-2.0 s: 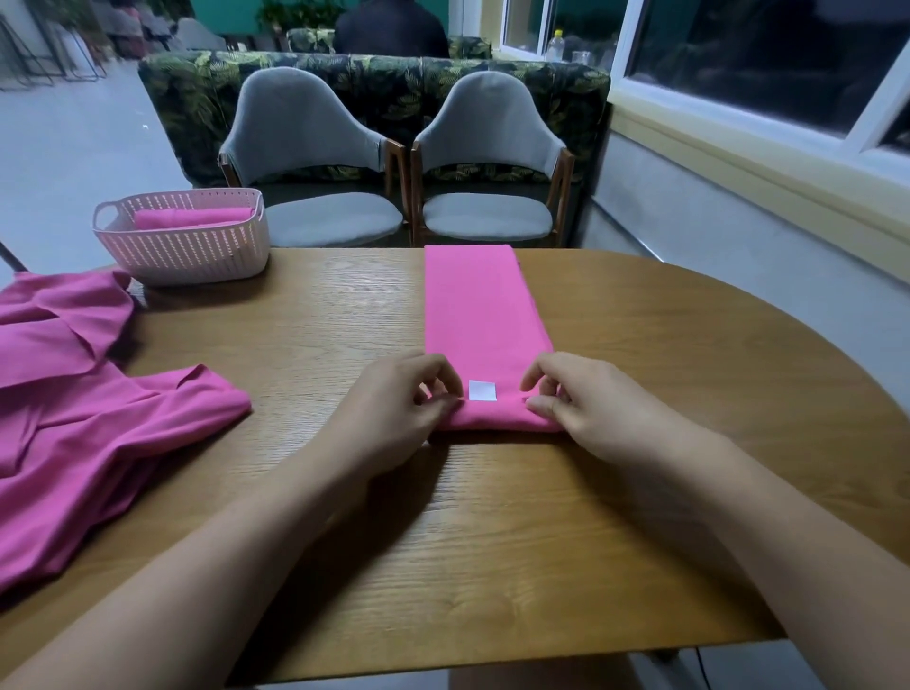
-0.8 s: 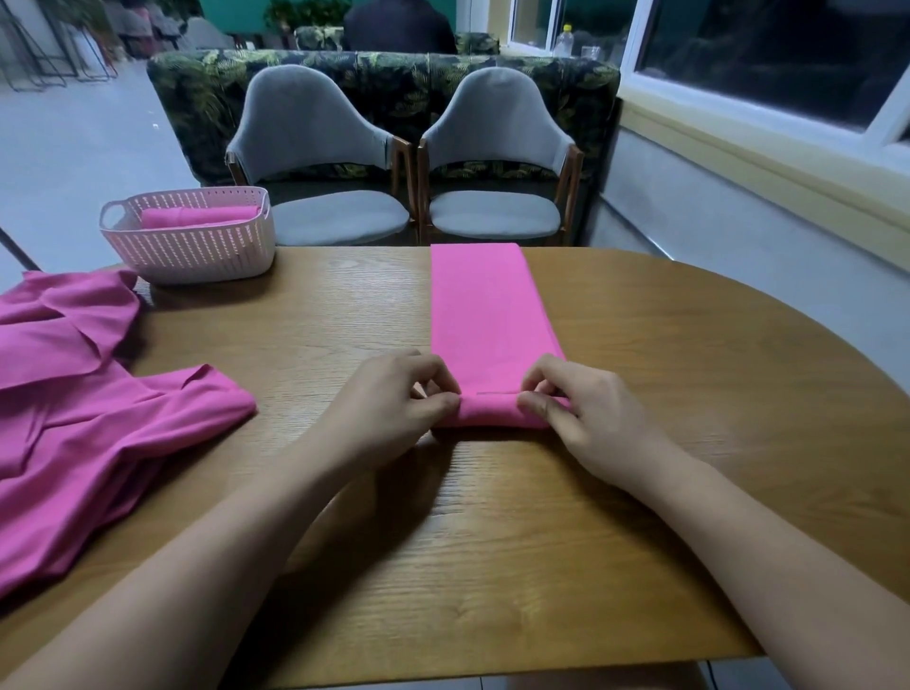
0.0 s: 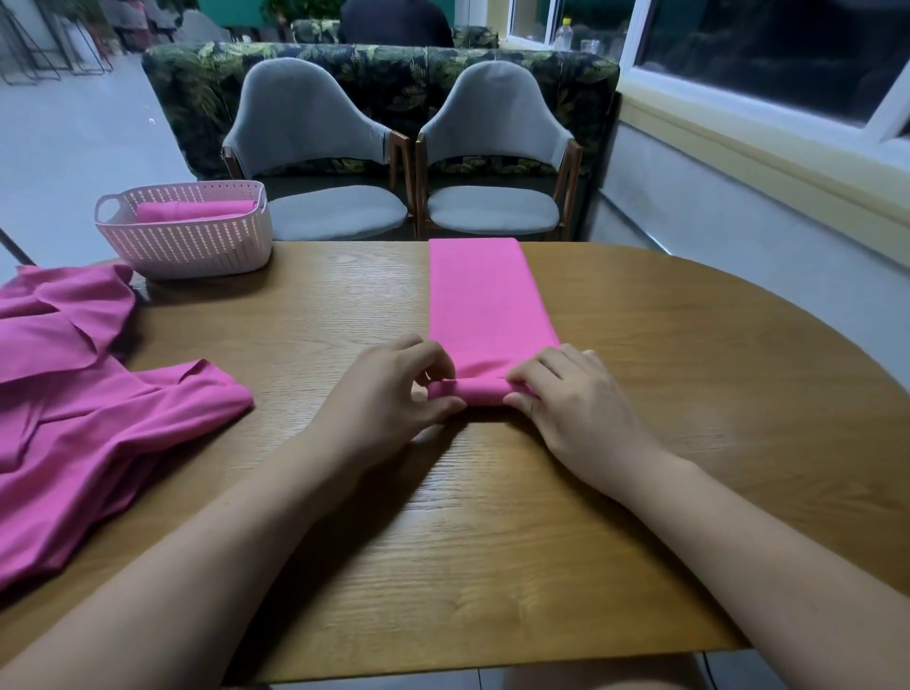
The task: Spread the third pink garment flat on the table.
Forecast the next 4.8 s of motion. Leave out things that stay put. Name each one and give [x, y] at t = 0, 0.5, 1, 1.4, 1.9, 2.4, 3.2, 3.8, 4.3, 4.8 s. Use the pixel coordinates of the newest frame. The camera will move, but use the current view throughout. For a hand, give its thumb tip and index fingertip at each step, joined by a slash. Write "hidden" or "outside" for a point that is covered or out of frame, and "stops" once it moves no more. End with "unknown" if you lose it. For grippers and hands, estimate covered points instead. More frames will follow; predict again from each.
folded pink cloth with loop strap: [488, 330] [491, 338] [488, 330] [487, 319] [485, 307] [482, 298] [477, 312] [478, 306] [479, 301] [473, 324]
left hand: [460, 406]/[449, 382] [461, 395]/[448, 392] [469, 393]/[455, 378] [465, 383]/[456, 367] [467, 356]/[450, 348] [461, 339]/[454, 331] [461, 353]/[447, 359] [457, 376]/[459, 337] [457, 341]/[451, 328] [454, 356]/[437, 369]
right hand: [513, 395]/[518, 382] [520, 388]/[520, 392] [500, 405]/[507, 385] [495, 378]/[504, 373] [489, 346]/[499, 350] [481, 361]/[492, 335] [474, 360]/[486, 348] [472, 363]/[485, 339] [482, 347]/[494, 333] [479, 366]/[486, 367]

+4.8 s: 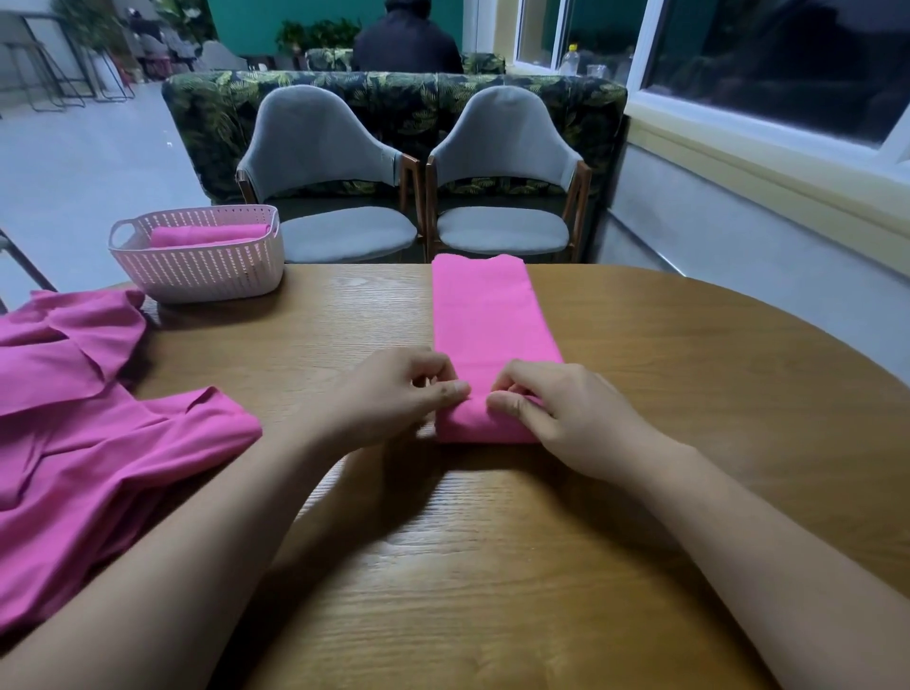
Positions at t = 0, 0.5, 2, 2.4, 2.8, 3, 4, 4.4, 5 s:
folded pink cloth with loop strap: [489, 353] [491, 348] [487, 344] [494, 342] [496, 337] [496, 335] [514, 342] [515, 345] [512, 353]
left hand: [469, 387]/[451, 400] [479, 432]/[472, 396] [466, 362]/[444, 386] [476, 423]/[454, 360] [473, 385]/[466, 359] [476, 413]/[464, 348] [479, 389]/[474, 362] [479, 390]/[481, 365] [496, 424]/[486, 372]
right hand: [496, 397]/[502, 398] [496, 385]/[505, 388] [490, 395]/[508, 381] [497, 372]/[515, 380] [483, 399]/[510, 370] [485, 398]/[512, 372] [494, 388]/[523, 383] [508, 364]/[531, 380] [513, 353]/[542, 381]

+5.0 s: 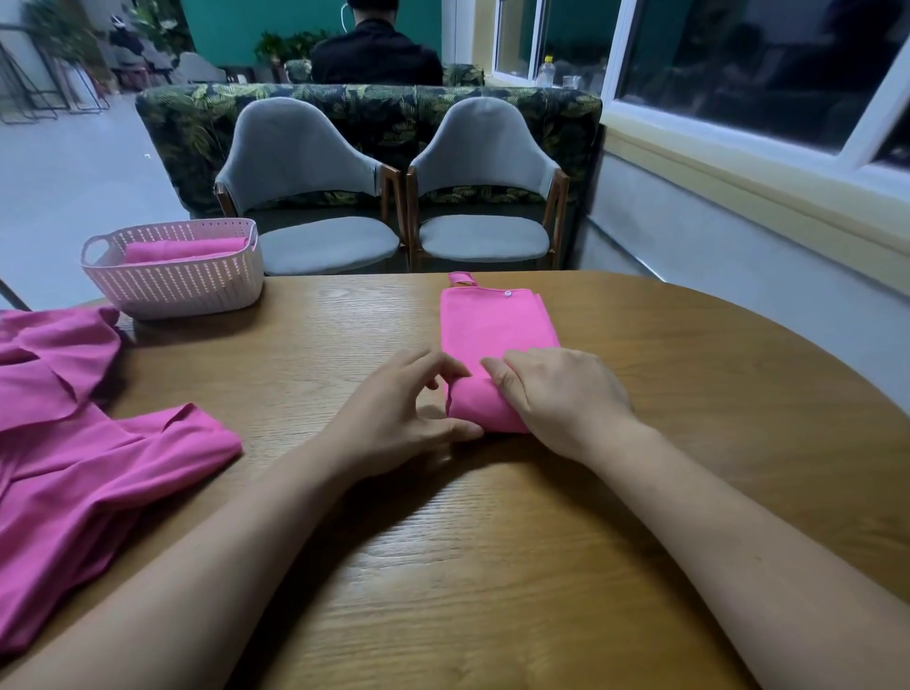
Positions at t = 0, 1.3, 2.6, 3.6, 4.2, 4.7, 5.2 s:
folded pink cloth with loop strap: [491, 361] [484, 371] [485, 390] [485, 393] [489, 407] [492, 412] [498, 420]
left hand: [476, 432]/[466, 381] [476, 387]/[467, 388] [487, 413]/[478, 385] [485, 405]/[463, 387] [483, 398]/[472, 397] [494, 443]/[490, 393] [493, 465]/[482, 391]
right hand: [491, 362]/[521, 388] [498, 362]/[519, 388] [501, 362]/[520, 385] [504, 363]/[524, 390] [506, 358]/[522, 380] stops

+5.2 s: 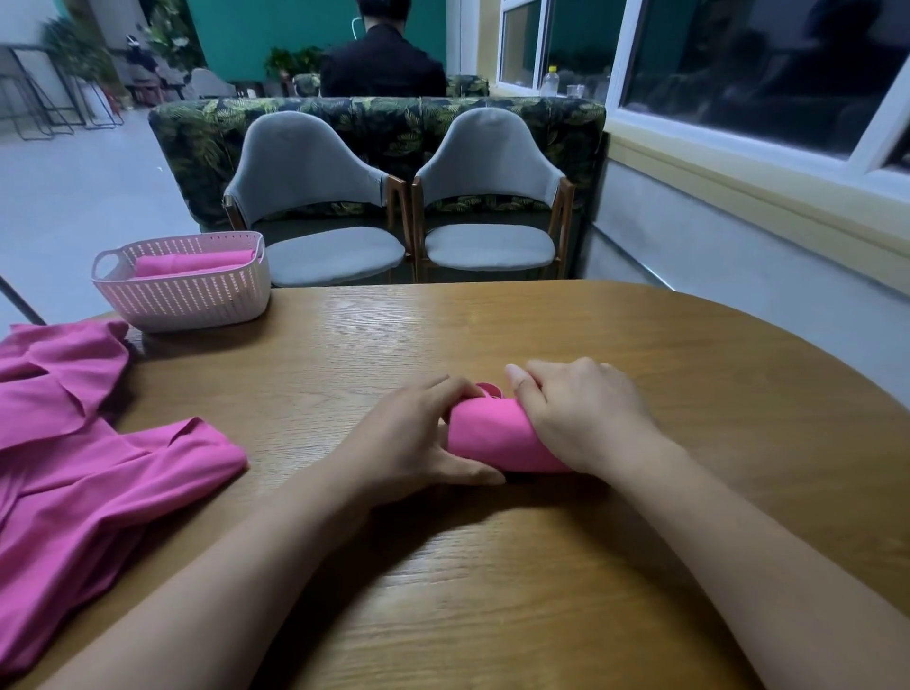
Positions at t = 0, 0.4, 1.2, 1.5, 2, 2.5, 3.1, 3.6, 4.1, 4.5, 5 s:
folded pink cloth with loop strap: [505, 434] [499, 431] [477, 408] [463, 362] [528, 371] [521, 376] [520, 371] [521, 370] [513, 366] [521, 354] [466, 409]
left hand: [499, 481]/[488, 404] [501, 479]/[489, 395] [480, 438]/[455, 387] [461, 381]/[425, 315] [453, 391]/[441, 354] [449, 375]/[421, 330] [412, 336]/[408, 307] [452, 384]/[466, 327] [427, 365]/[439, 384] [447, 364]/[460, 326] [448, 371]/[451, 353]
right hand: [515, 365]/[531, 397] [507, 372]/[530, 399] [485, 457]/[482, 383] [446, 407]/[473, 346] [498, 361]/[520, 337] [490, 369]/[515, 339] [489, 372]/[519, 342] [493, 370]/[528, 340] [487, 362]/[523, 331] [491, 361]/[545, 301] [477, 439]/[457, 376]

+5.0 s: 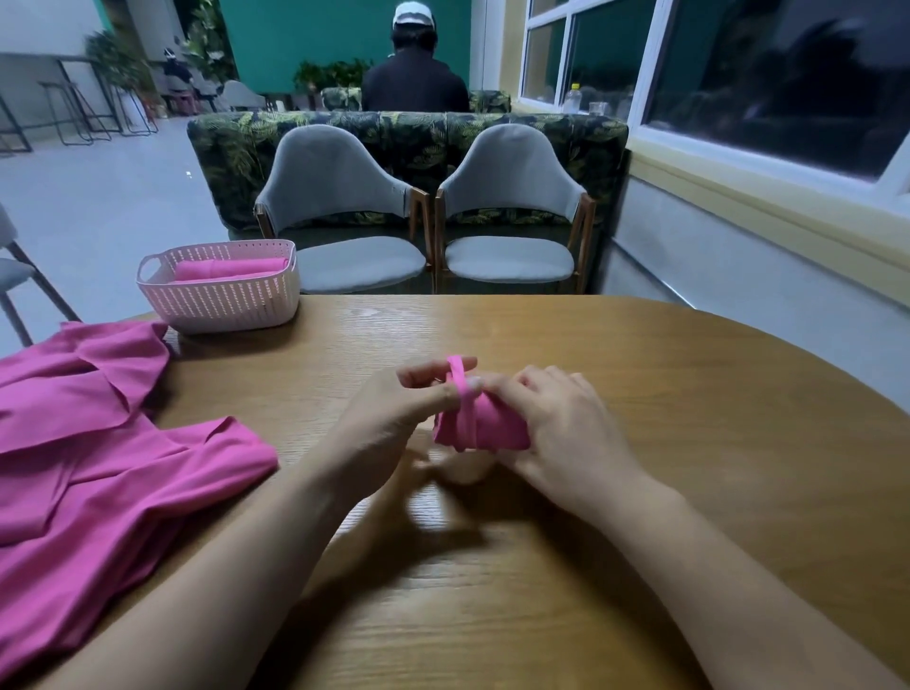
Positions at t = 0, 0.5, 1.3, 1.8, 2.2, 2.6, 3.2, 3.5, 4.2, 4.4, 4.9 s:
folded pink cloth with loop strap: [491, 420] [488, 431] [467, 454] [466, 470] [470, 458] [474, 437] [462, 460] [460, 468] [449, 458] [464, 435] [477, 416]
left hand: [476, 382]/[478, 364] [475, 395]/[483, 382] [439, 397]/[442, 405] [427, 406]/[411, 407] [431, 415]/[434, 418] [433, 432]/[442, 428] [433, 422]/[434, 425] [431, 433]/[430, 434] [441, 407]/[435, 419] [456, 418]/[458, 400] [440, 418]/[437, 363]
right hand: [500, 449]/[483, 387] [503, 459]/[491, 398] [501, 472]/[462, 413] [507, 478]/[452, 425] [503, 472]/[460, 414] [497, 464]/[468, 391] [486, 474]/[456, 405] [482, 470]/[462, 416] [476, 471]/[459, 404] [474, 466]/[476, 361] [487, 451]/[514, 419]

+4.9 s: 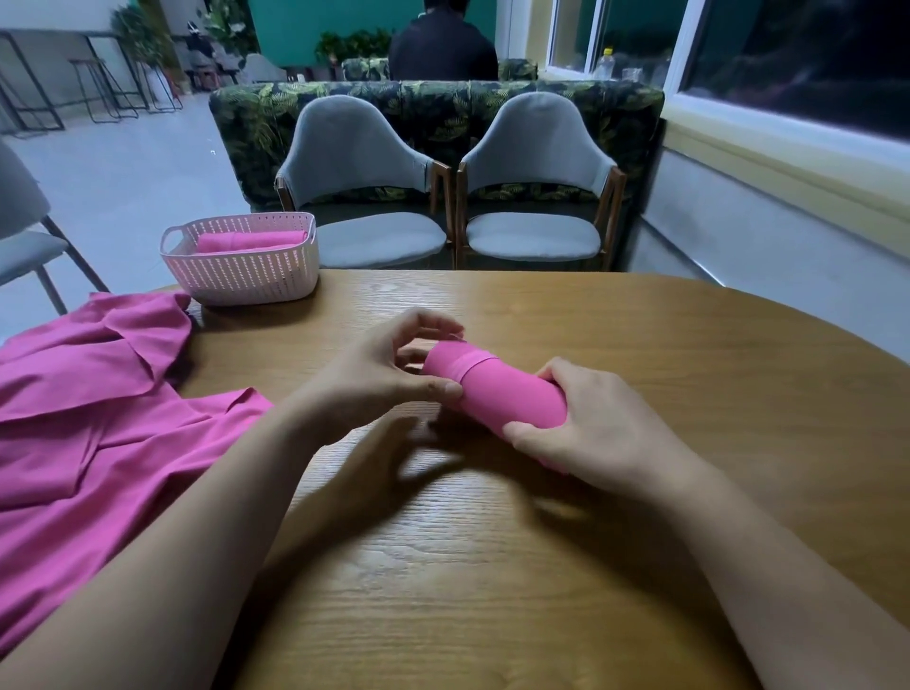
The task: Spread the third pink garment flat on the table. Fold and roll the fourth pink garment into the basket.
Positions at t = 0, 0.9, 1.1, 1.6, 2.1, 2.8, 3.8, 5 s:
folded pink cloth with loop strap: [496, 393] [507, 378] [506, 368] [465, 316] [266, 181] [247, 188] [246, 181] [198, 188]
large crumpled pink cloth: [102, 434] [102, 434] [102, 434] [102, 434] [102, 434] [102, 434] [102, 434] [284, 490]
left hand: [458, 394]/[457, 338] [469, 369]/[452, 364] [469, 363]/[455, 366] [475, 315]/[464, 334] [329, 239]/[297, 207] [248, 222]/[265, 186] [259, 220]/[256, 174] [311, 405]/[298, 375]
right hand: [507, 428]/[535, 397] [487, 399]/[532, 381] [494, 390]/[536, 376] [468, 376]/[501, 334] [337, 294]/[333, 237] [303, 275]/[286, 235] [302, 288]/[278, 229] [378, 472]/[370, 430]

